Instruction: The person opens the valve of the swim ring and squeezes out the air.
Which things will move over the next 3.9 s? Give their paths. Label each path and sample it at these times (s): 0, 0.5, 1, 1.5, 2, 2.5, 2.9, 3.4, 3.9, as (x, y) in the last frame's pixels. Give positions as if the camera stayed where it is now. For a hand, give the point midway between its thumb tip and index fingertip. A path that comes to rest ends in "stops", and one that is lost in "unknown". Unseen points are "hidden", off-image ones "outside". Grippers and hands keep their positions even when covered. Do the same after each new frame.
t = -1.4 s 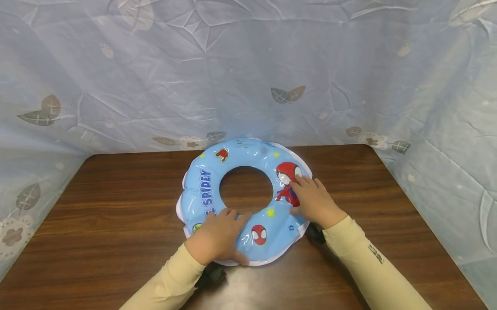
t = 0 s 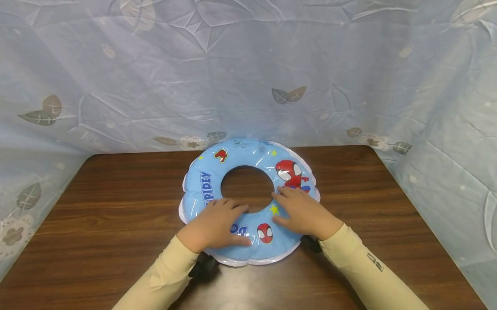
left hand: (249, 223) (243, 218) (240, 214) unknown
right hand: (273, 208) (266, 213) (261, 218) (262, 220) unknown

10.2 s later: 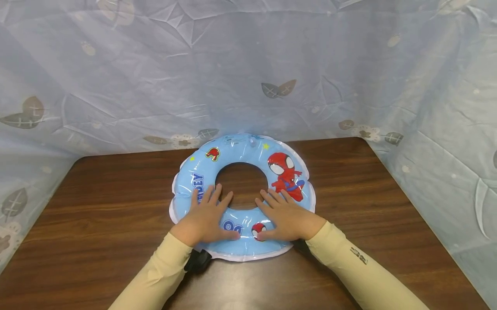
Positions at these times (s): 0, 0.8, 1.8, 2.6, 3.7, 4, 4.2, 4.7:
left hand: (235, 213) (243, 218) (243, 220) (244, 213) unknown

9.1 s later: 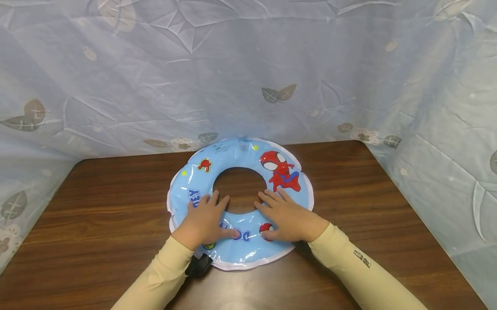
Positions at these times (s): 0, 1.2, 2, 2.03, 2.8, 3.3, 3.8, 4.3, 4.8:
right hand: (258, 220) (251, 234) (262, 228) (262, 228) (263, 223) (263, 211) (266, 211) stops

